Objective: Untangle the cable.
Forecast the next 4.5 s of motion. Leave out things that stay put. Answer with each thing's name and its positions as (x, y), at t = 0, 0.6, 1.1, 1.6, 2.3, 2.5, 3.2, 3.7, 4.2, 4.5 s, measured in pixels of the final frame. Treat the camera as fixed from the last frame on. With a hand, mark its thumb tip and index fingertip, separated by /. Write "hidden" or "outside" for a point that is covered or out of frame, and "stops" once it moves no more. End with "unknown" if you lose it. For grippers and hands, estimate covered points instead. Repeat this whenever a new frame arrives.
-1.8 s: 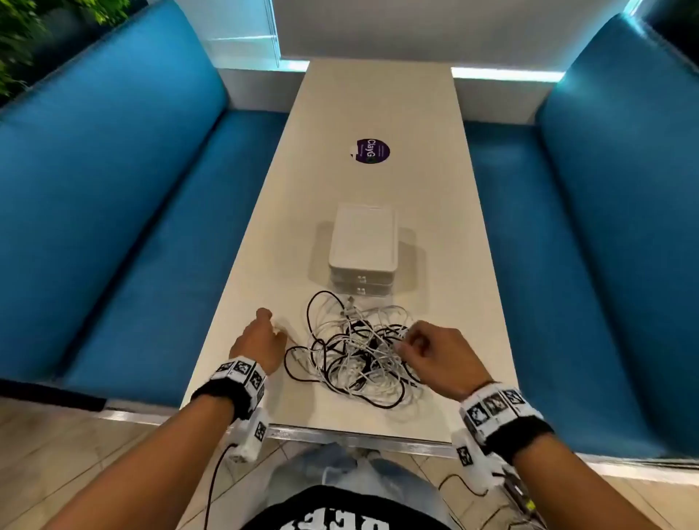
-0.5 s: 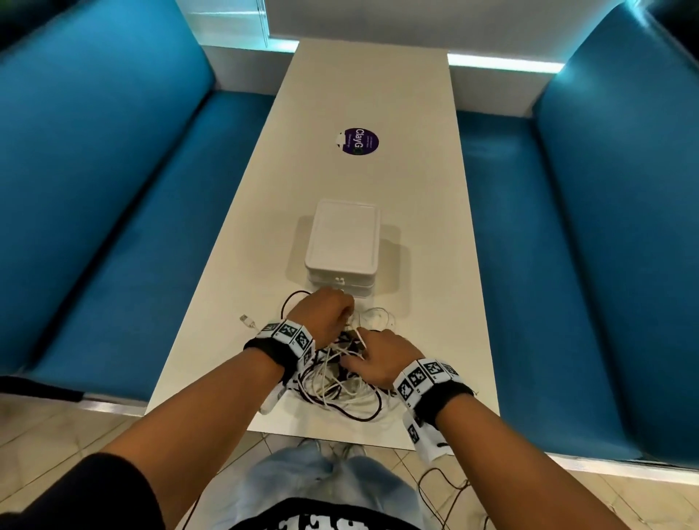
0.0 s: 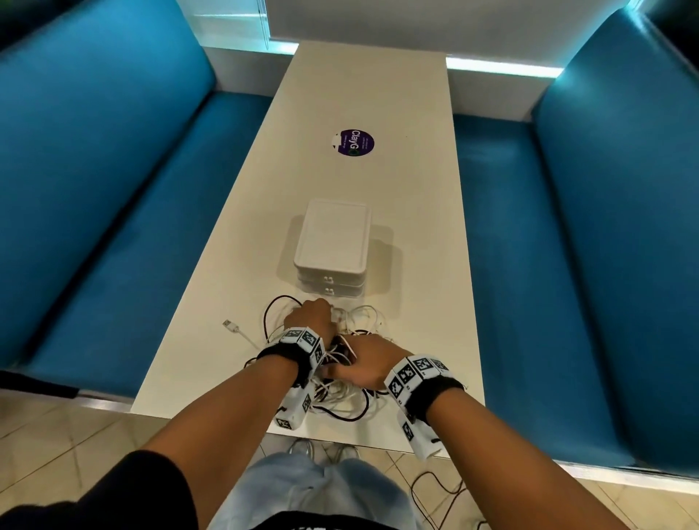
tangle of black and white cables: (330, 366) (330, 355) (326, 367) (325, 373) (317, 373) (314, 365) (313, 368) (313, 363) (306, 361) (304, 363)
left hand: (333, 322)/(324, 319) (340, 307)/(340, 309) (347, 319)/(340, 313) (348, 331)/(371, 318) (320, 333)/(337, 319) (314, 330)/(335, 324) (348, 332)/(338, 325) (342, 339)/(353, 331) (336, 338)/(350, 331) (333, 335)/(339, 329)
right hand: (315, 372)/(324, 355) (347, 296)/(342, 306) (346, 299)/(347, 305) (373, 307)/(373, 307) (319, 325)/(327, 323) (367, 315)/(376, 306) (353, 330)/(359, 335) (411, 325)/(416, 319) (352, 340)/(354, 331) (345, 334)/(353, 340)

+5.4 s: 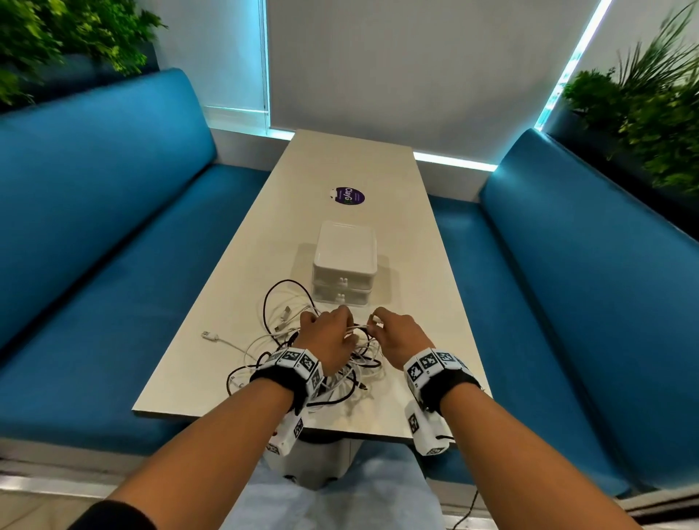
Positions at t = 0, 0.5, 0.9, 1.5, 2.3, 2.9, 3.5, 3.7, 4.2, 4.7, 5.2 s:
left hand: (353, 331)/(349, 327) (352, 330)/(350, 340) (351, 330)/(352, 332) (353, 336)/(349, 336) (350, 333)/(347, 336) (345, 333)/(343, 344) (350, 342)/(342, 342) (351, 336)/(344, 339) (353, 343)/(346, 341) (346, 348)/(352, 330) (343, 343)/(340, 337)
right hand: (370, 326)/(372, 327) (393, 318)/(393, 320) (386, 321)/(387, 313) (414, 326)/(403, 330) (361, 332)/(363, 337) (393, 324)/(393, 322) (366, 328)/(372, 333) (376, 327)/(379, 334) (362, 334)/(367, 338) (363, 330)/(364, 332) (370, 322)/(373, 326)

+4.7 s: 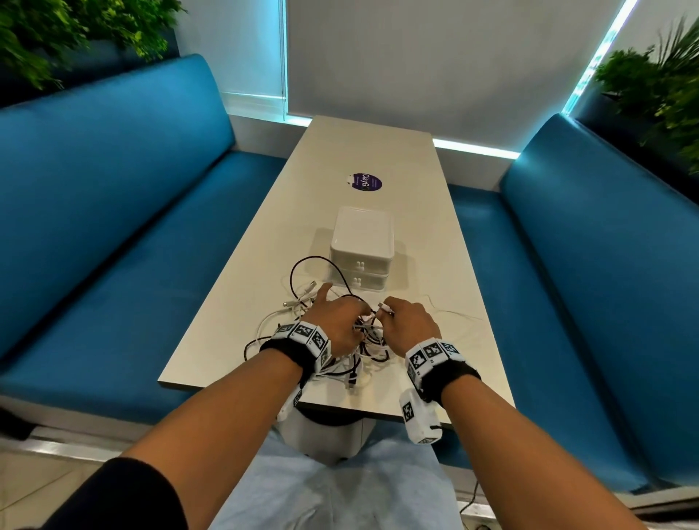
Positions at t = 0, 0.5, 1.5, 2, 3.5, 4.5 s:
tangle of black and white cables: (323, 328) (325, 324) (326, 324) (324, 320) (320, 321) (308, 325)
left hand: (362, 330)/(369, 313) (359, 325)/(356, 320) (362, 321)/(369, 316) (385, 323)/(385, 313) (385, 310)/(379, 310) (372, 318)/(368, 322)
right hand: (379, 313)/(380, 315) (387, 305)/(389, 309) (404, 306)/(405, 310) (427, 320)/(434, 325) (403, 314)/(404, 311) (385, 303)/(385, 315)

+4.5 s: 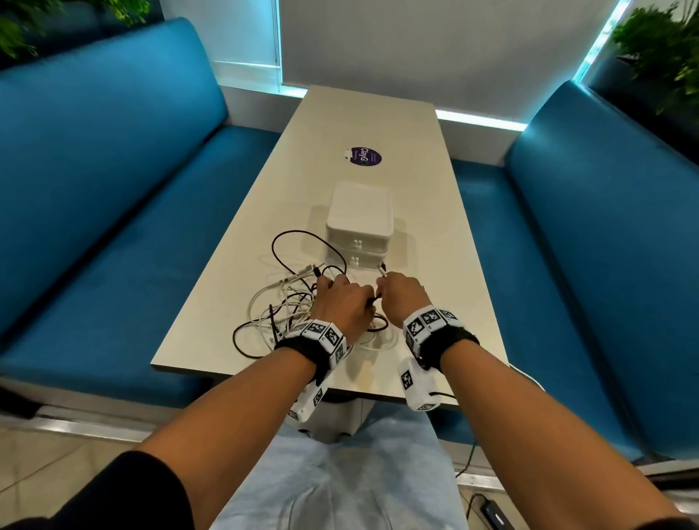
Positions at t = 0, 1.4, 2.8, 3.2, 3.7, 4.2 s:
left hand: (369, 299)/(366, 302) (384, 317)/(383, 319) (380, 316)/(367, 318) (371, 299)/(371, 304) (368, 298)/(361, 300) (373, 306)/(367, 307)
right hand: (383, 283)/(384, 295) (419, 294)/(426, 299) (411, 293)/(416, 295) (387, 305)/(384, 314) (439, 301)/(437, 301) (391, 300)/(392, 306)

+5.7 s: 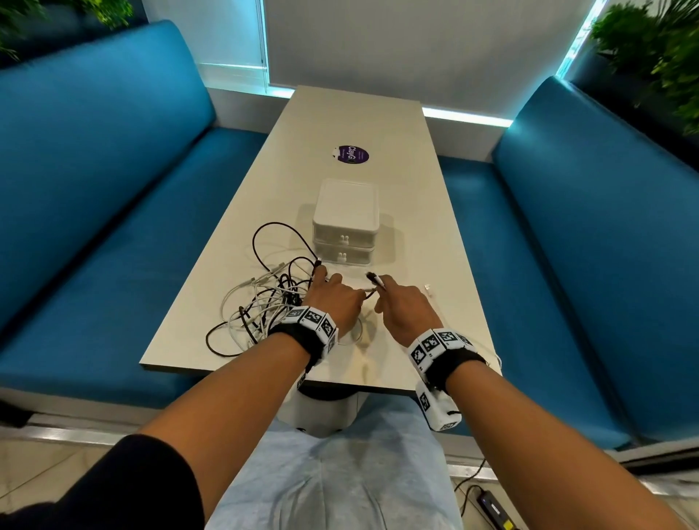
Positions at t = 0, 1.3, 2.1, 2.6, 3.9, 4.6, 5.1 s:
tangle of black and white cables: (282, 298) (289, 296) (291, 298) (296, 297) stops
left hand: (350, 301)/(357, 297) (357, 303)/(351, 303) (356, 302)/(345, 304) (356, 305)/(347, 306) (348, 305)/(336, 309) (348, 305)/(342, 304) (350, 305)/(342, 308)
right hand: (384, 298)/(373, 284) (407, 295)/(409, 298) (383, 294)/(387, 295) (413, 300)/(415, 294) (428, 295)/(423, 300) (360, 305)/(363, 314) (407, 295)/(404, 307)

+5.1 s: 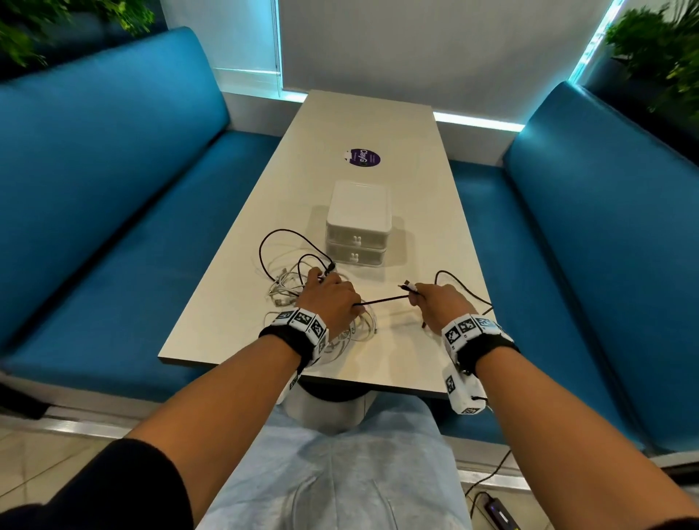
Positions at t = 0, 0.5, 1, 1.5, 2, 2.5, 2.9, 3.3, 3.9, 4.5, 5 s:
left hand: (362, 304)/(354, 307) (363, 306)/(357, 306) (359, 308)/(343, 304) (364, 305)/(353, 302) (358, 302)/(353, 300) (357, 302)/(354, 299) (360, 304)/(352, 301) (343, 300)/(339, 297) (347, 301)/(357, 295) (351, 299)/(353, 296) (359, 302)/(362, 298)
right hand: (419, 296)/(415, 308) (372, 304)/(372, 306) (399, 298)/(394, 304) (392, 299)/(395, 308) (380, 300)/(386, 307) (402, 292)/(407, 302) (374, 299)/(377, 311) (422, 293)/(422, 297) (377, 298)/(371, 288) (410, 297)/(408, 308) (375, 306)/(379, 312)

